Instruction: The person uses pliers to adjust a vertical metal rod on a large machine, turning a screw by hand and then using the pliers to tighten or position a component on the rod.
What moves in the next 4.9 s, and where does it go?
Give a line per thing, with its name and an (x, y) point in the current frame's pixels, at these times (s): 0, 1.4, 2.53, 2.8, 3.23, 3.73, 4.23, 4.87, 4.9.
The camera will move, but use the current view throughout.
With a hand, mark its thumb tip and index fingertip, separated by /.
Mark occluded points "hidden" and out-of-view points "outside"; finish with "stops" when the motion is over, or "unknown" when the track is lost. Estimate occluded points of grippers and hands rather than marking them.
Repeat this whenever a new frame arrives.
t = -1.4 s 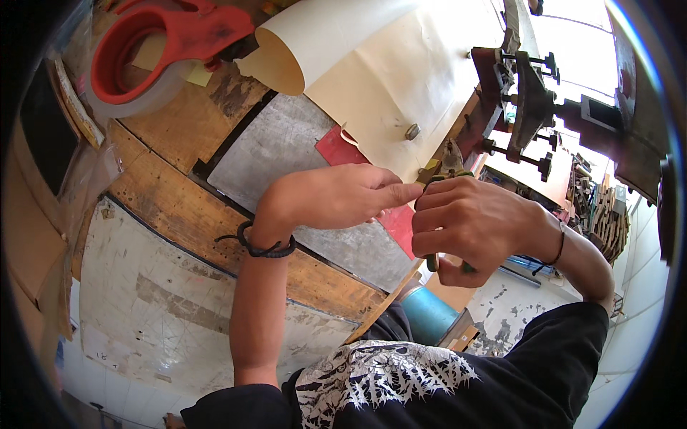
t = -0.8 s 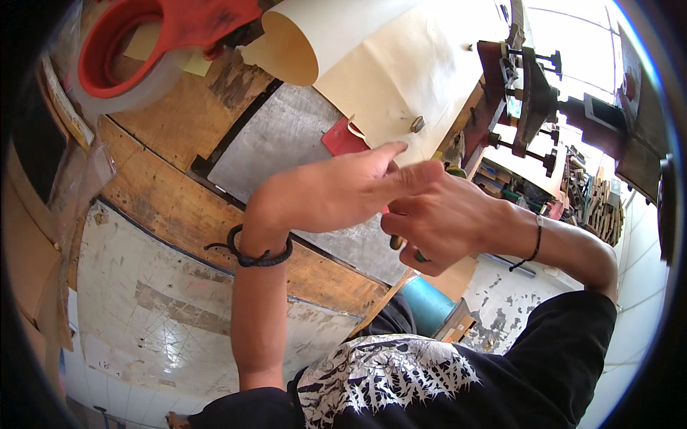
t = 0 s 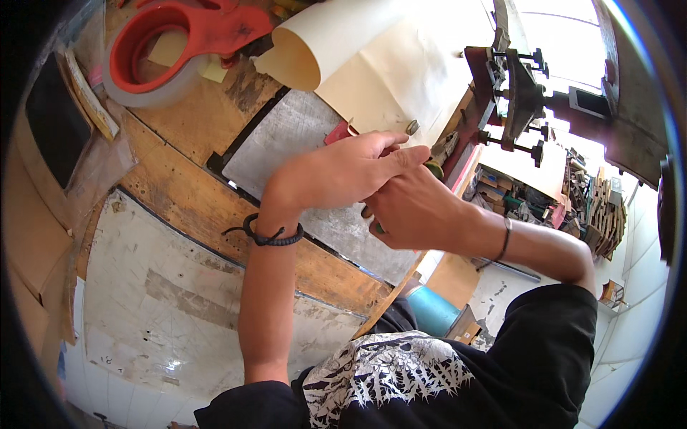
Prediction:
pliers with green and yellow handles: (432, 168) (442, 167) (445, 168) (446, 167) (440, 166) (438, 159) (439, 159) (439, 152) (440, 151)
left hand: (423, 148)/(402, 146) (425, 194)/(426, 156) (383, 139)/(398, 143) (376, 147)/(383, 148) (441, 248)/(404, 160) (464, 232)/(399, 158) (449, 227)/(404, 162) (442, 219)/(392, 153) (443, 220)/(391, 153)
right hand: (382, 220)/(377, 201) (432, 225)/(437, 210) (419, 254)/(398, 229) (426, 256)/(394, 223) (419, 243)/(413, 232) (416, 242)/(413, 227) (413, 237)/(394, 219) (399, 224)/(393, 212) (399, 223)/(393, 209)

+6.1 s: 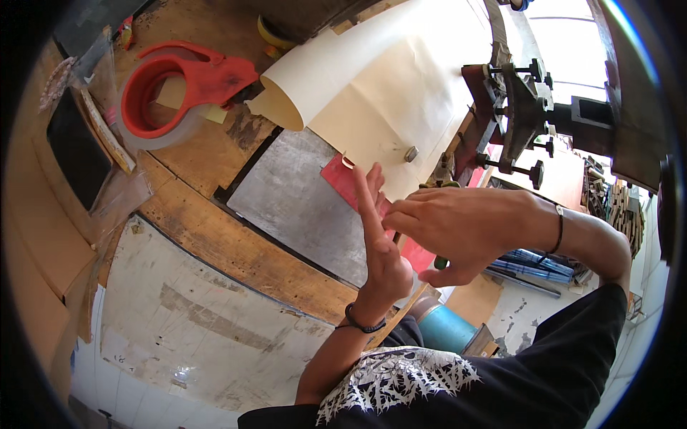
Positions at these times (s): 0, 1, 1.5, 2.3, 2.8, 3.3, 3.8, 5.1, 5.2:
pliers with green and yellow handles: (440, 186) (434, 182) (440, 176) (468, 180) (472, 178) (476, 177) (476, 178) (473, 185) (474, 186)
left hand: (384, 263)/(354, 163) (411, 235)/(405, 190) (374, 214)/(386, 186) (544, 261)/(533, 154) (522, 185)/(514, 152) (425, 177)/(435, 162) (427, 176)/(436, 162) (550, 239)/(548, 190) (549, 224)/(548, 188)
right hand: (432, 267)/(406, 234) (416, 254)/(413, 243) (411, 243)/(397, 231) (529, 193)/(538, 192) (526, 189)/(557, 166) (527, 172)/(557, 139) (508, 185)/(557, 138) (528, 226)/(548, 199) (528, 227)/(548, 201)

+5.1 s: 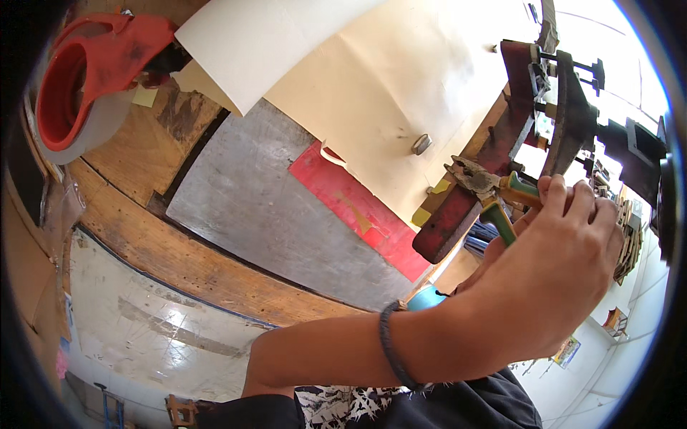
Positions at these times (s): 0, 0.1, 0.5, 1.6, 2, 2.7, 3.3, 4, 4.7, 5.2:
pliers with green and yellow handles: (498, 196) (498, 197) (493, 203) (469, 215) (463, 221) (400, 250) (307, 233) (334, 241) stops
small dark metal screw: (449, 168) (449, 169) (451, 165) hidden hidden (467, 174) (467, 174) (467, 174) (465, 172) (460, 170)
left hand: (575, 291)/(589, 231) (579, 272)/(589, 227) (570, 280)/(584, 253) (487, 345)/(522, 330) (440, 295)/(424, 207) (332, 298)/(344, 235) (271, 274)/(259, 231) (381, 196)/(382, 173) (460, 150)/(447, 159) (463, 159)/(453, 160)
right hand: (562, 285)/(593, 253) (562, 287)/(592, 255) (553, 288)/(583, 263) (457, 285)/(495, 286) (413, 312)/(453, 309) (313, 368)/(336, 372) (329, 325)/(323, 322) (370, 297)/(372, 292) stops

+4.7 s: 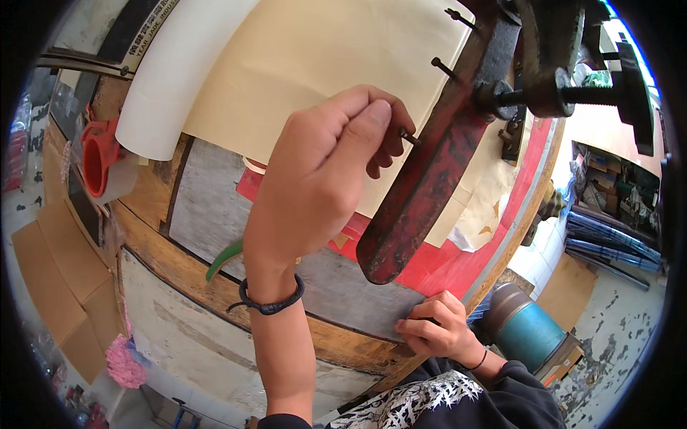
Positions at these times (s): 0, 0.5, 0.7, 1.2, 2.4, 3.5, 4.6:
small dark metal screw: (409, 137) (409, 138) (409, 138) (412, 139) (417, 144) (430, 143) hidden
left hand: (388, 111)/(403, 133) (401, 120)/(411, 131) (394, 122)/(398, 127) (363, 113)/(364, 108) (391, 149)/(395, 131) (422, 145)/(416, 133) (368, 103)/(356, 99)
right hand: (406, 329)/(400, 324) (404, 329)/(398, 323) (405, 328)/(399, 323) (406, 327)/(398, 323) (408, 326)/(403, 323) (407, 325)/(401, 322) (385, 307)/(384, 303)

